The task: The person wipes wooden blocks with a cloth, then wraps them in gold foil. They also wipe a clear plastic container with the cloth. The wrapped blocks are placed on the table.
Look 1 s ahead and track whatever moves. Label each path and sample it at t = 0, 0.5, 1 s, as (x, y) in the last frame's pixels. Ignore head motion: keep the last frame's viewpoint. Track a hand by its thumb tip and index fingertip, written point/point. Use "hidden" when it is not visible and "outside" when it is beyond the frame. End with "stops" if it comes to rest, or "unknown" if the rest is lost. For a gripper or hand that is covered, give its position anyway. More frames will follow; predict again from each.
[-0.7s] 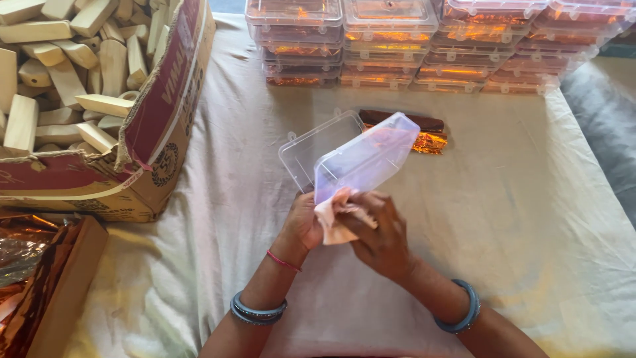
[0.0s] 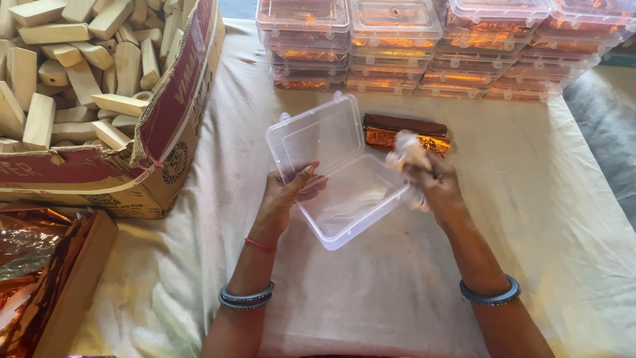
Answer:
clear plastic container: (338, 174) (350, 200) (335, 206)
pale pink cloth: (409, 159) (437, 156) (327, 181)
left hand: (310, 169)/(315, 164) (317, 197)/(329, 171) (314, 194)/(310, 145)
right hand: (411, 168)/(406, 159) (438, 165)/(439, 150) (339, 192)/(329, 170)

